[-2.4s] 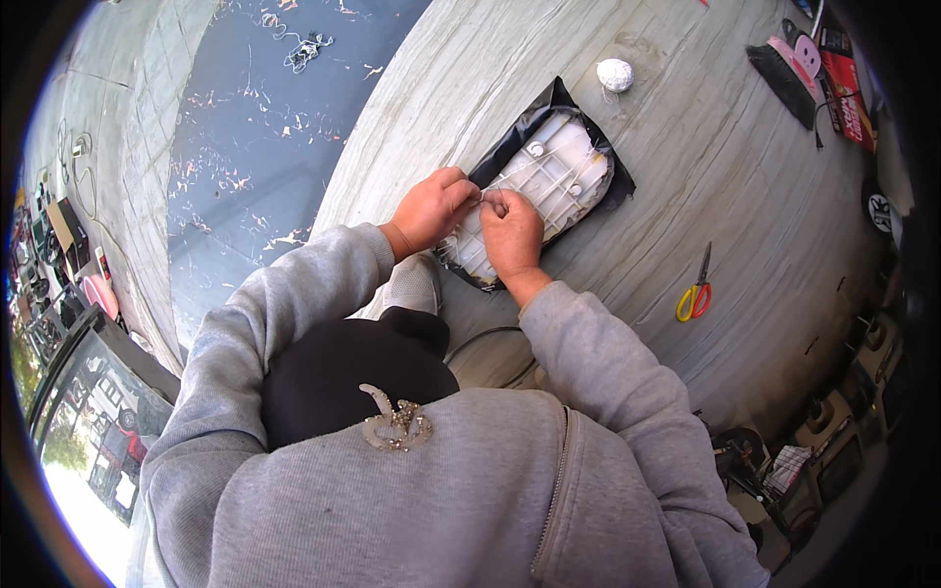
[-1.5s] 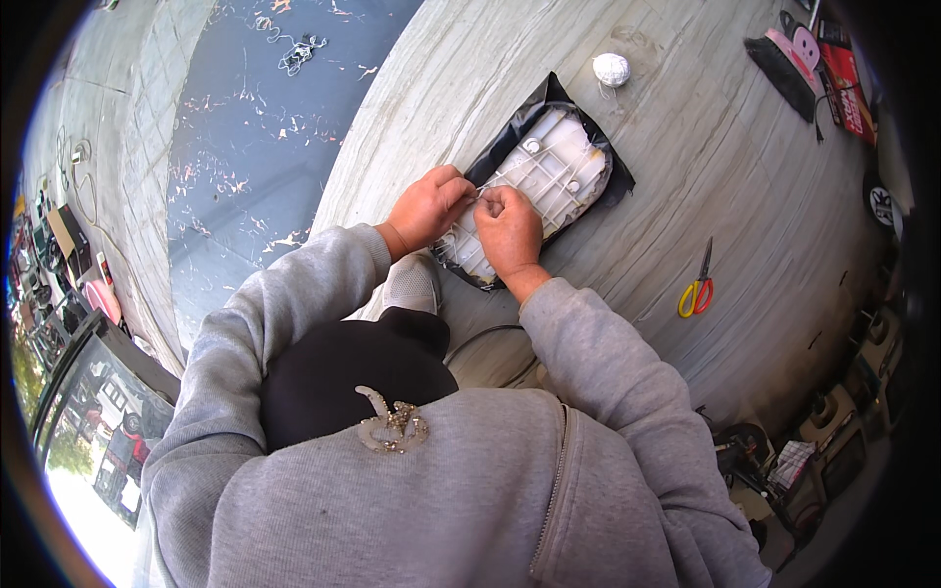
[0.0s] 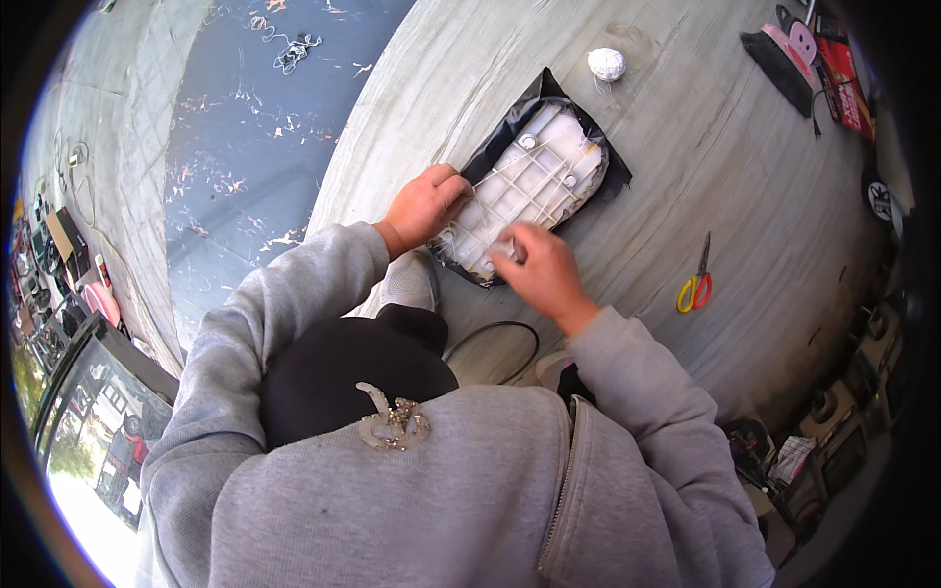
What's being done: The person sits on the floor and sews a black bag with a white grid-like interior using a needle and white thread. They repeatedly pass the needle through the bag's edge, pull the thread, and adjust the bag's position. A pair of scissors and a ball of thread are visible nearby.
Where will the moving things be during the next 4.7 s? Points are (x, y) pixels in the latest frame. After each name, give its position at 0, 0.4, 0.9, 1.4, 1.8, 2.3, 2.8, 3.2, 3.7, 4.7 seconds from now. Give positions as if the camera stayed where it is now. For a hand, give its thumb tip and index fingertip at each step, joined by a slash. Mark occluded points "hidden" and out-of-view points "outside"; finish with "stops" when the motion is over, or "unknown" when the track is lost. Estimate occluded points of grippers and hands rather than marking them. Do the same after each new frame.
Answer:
needle with white thread: (484, 225) (477, 199) (475, 199) (468, 200) (465, 206) (468, 210) (463, 214) (469, 211) (481, 193) (476, 191)
left hand: (465, 200)/(467, 194) (464, 201)/(466, 194) (463, 202)/(466, 196) (462, 205)/(464, 176) (455, 221)/(457, 171) (455, 221)/(455, 169) (455, 223)/(455, 170) (457, 222)/(469, 199) (462, 214)/(463, 202) (463, 214)/(463, 202)
right hand: (489, 259)/(502, 248) (479, 205)/(485, 200) (481, 218)/(482, 211) (472, 220)/(474, 220) (473, 230)/(475, 227) (473, 232)/(474, 224) (467, 234)/(464, 228) (473, 235)/(470, 229) (499, 205)/(499, 198) (494, 196)/(492, 190)

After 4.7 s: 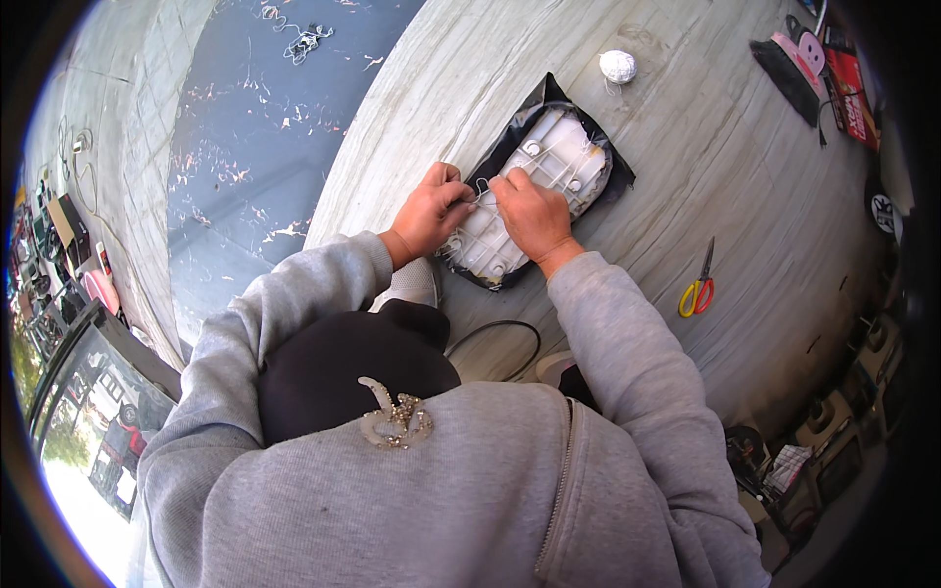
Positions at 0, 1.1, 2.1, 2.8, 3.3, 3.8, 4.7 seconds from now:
needle with white thread: (482, 188) (491, 200) (497, 188) (499, 182) (495, 182) (497, 183) (495, 212)
right hand: (500, 194)/(498, 188) (502, 205)/(509, 203) (514, 194)/(525, 188) (522, 167)/(523, 164) (526, 186)/(528, 175) (524, 186)/(531, 185) (501, 224)/(515, 219)

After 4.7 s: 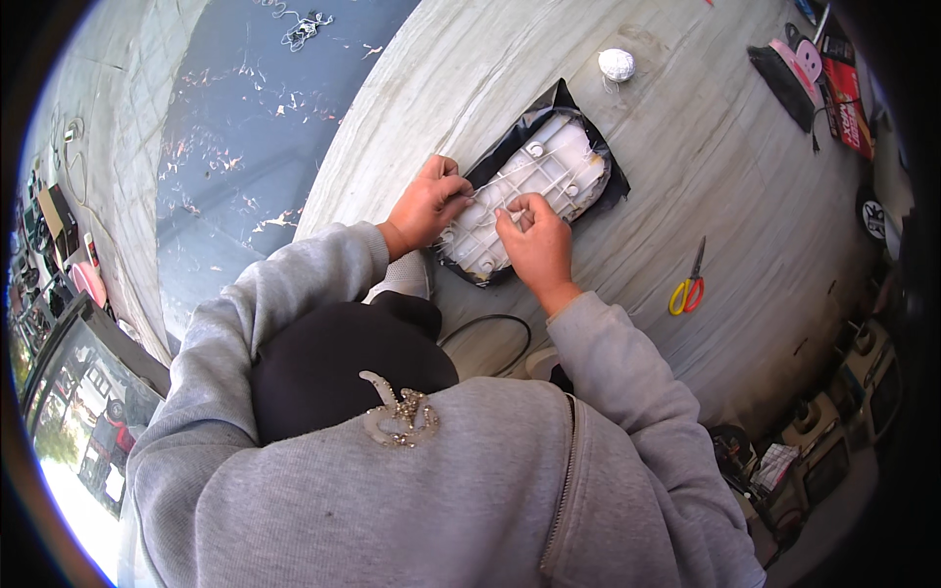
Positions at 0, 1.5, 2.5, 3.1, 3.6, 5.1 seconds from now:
needle with white thread: (490, 206) (481, 197) (479, 202) (470, 207) (469, 217) (457, 211)
left hand: (466, 206)/(467, 194) (456, 215)/(469, 202) (440, 222)/(467, 202) (438, 221)/(466, 204) (441, 221)/(467, 203) (439, 216)/(441, 215)
right hand: (496, 218)/(510, 213) (483, 198)/(485, 199) (473, 206)/(481, 205) (467, 210)/(475, 213) (468, 224)/(466, 217) (487, 218)/(484, 210)

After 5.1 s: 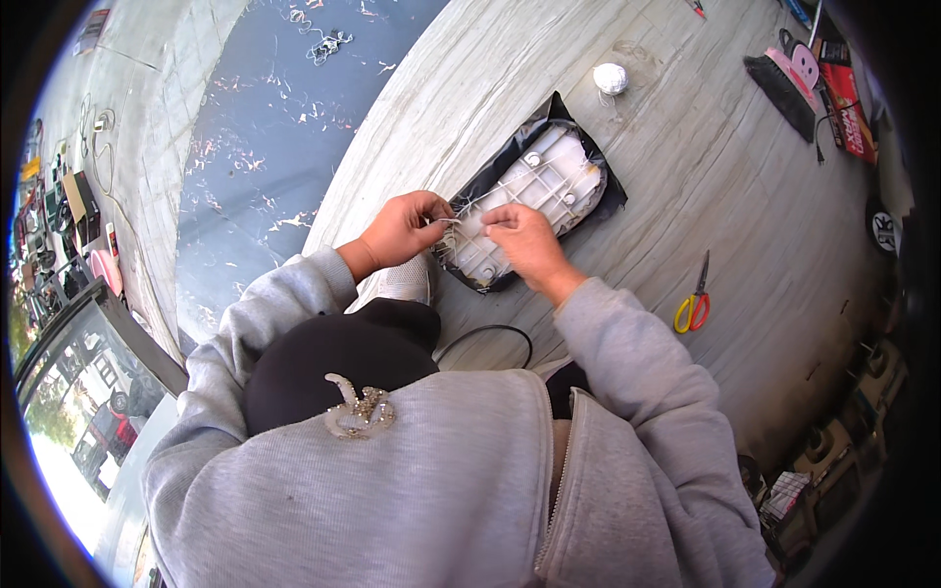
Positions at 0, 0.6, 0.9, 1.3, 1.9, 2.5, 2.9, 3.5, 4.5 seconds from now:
scissors with yellow and red handles: (697, 295) (697, 295) (697, 295) (694, 292) (686, 288) (547, 275) (520, 257) (689, 290) hidden
needle with white thread: (460, 219) (436, 223) (419, 220) (404, 215) (417, 229) (430, 227) (427, 229) (304, 58) hidden
left hand: (443, 222)/(445, 222) (430, 217)/(424, 219) (403, 224)/(402, 228) (383, 224)/(384, 227) (402, 229)/(403, 230) (416, 226)/(419, 228) (412, 231)/(418, 233) (308, 68)/(303, 59) unknown
right hand: (489, 226)/(487, 220) (648, 218)/(646, 210) (682, 252)/(688, 243) (673, 305)/(695, 295) (672, 303)/(682, 298) (544, 249)/(536, 302) (510, 229)/(512, 282) (675, 308)/(690, 293) (700, 8)/outside

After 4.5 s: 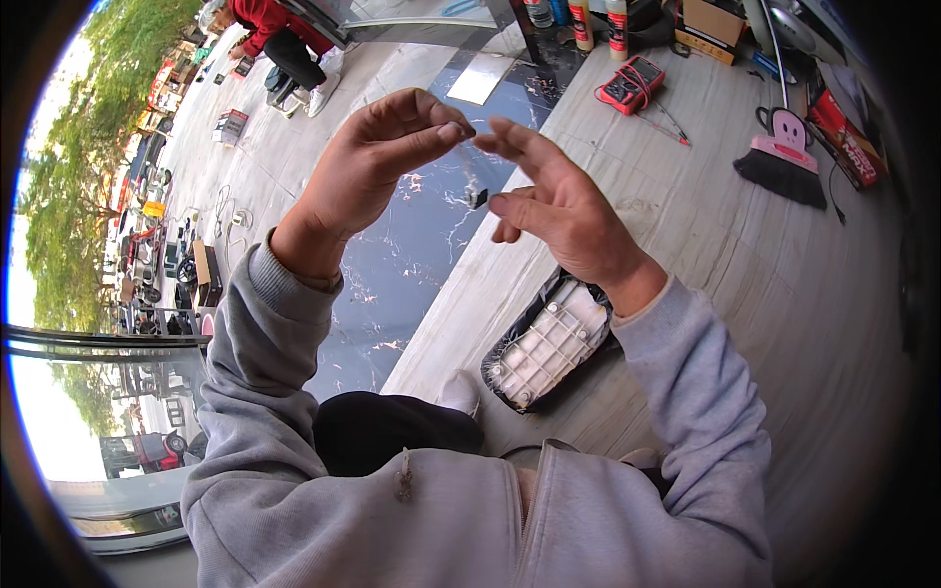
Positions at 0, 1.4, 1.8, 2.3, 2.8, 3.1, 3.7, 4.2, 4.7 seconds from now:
needle with white thread: (473, 141) (491, 265) (664, 295) (677, 305) (639, 248) (679, 291) (687, 306) (685, 303) (692, 295)
small black fabric scrap: (479, 198) (754, 326) (736, 321) (709, 327) (753, 326) (802, 379) stops
left hand: (440, 127)/(445, 134) (256, 188)/(260, 189) (493, 190)/(499, 170) (672, 297)/(669, 303) (632, 240)/(633, 250) (673, 282)/(671, 293) (678, 307)/(682, 309) (674, 305)/(675, 305) (673, 300)/(674, 301)
right hand: (508, 199)/(498, 144) (748, 319)/(745, 308) (723, 307)/(721, 295) (697, 318)/(696, 305) (752, 333)/(754, 314) (716, 311)/(711, 274) (710, 307)/(705, 293) (700, 305)/(700, 305) (711, 295)/(712, 295)

